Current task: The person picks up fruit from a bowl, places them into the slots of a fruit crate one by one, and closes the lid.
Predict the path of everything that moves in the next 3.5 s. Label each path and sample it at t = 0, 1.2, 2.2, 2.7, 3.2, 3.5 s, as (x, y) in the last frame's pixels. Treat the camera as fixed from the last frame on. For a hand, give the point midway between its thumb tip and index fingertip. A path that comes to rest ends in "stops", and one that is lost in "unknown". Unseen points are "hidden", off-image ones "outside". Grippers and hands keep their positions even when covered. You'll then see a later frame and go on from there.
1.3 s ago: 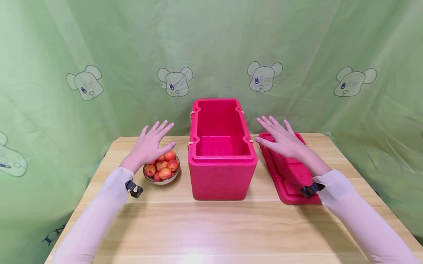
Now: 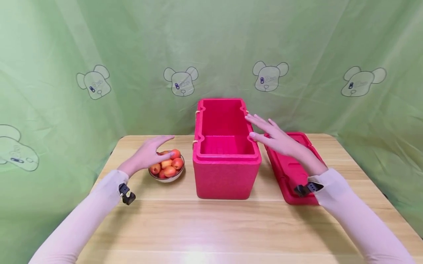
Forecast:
small orange-red fruit: (175, 154) (175, 154) (175, 152) (171, 142) (185, 116) (203, 106)
left hand: (185, 145) (186, 152) (186, 153) (183, 142) (196, 118) (213, 108)

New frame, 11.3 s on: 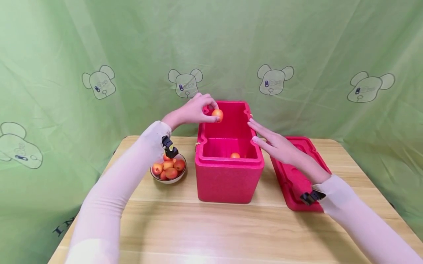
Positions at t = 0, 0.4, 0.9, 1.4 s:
small orange-red fruit: (217, 115) (218, 145) hidden hidden
left hand: (228, 116) (229, 116) (226, 118) (218, 118)

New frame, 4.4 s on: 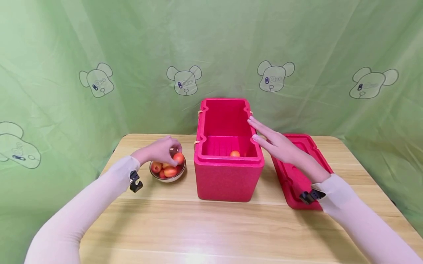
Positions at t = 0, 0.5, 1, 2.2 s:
small orange-red fruit: (178, 158) (176, 141) (184, 113) (231, 98)
left hand: (189, 158) (187, 141) (195, 114) (241, 100)

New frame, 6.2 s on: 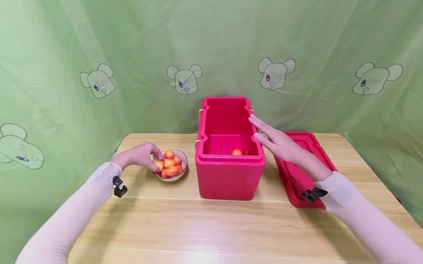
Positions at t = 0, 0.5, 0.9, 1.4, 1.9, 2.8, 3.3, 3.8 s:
small yellow-orange fruit: (159, 166) (159, 167) (157, 165) (156, 160) (155, 150) (188, 114) (208, 104) (219, 105)
left hand: (171, 166) (171, 167) (171, 165) (168, 161) (169, 151) (200, 116) (220, 104) (231, 105)

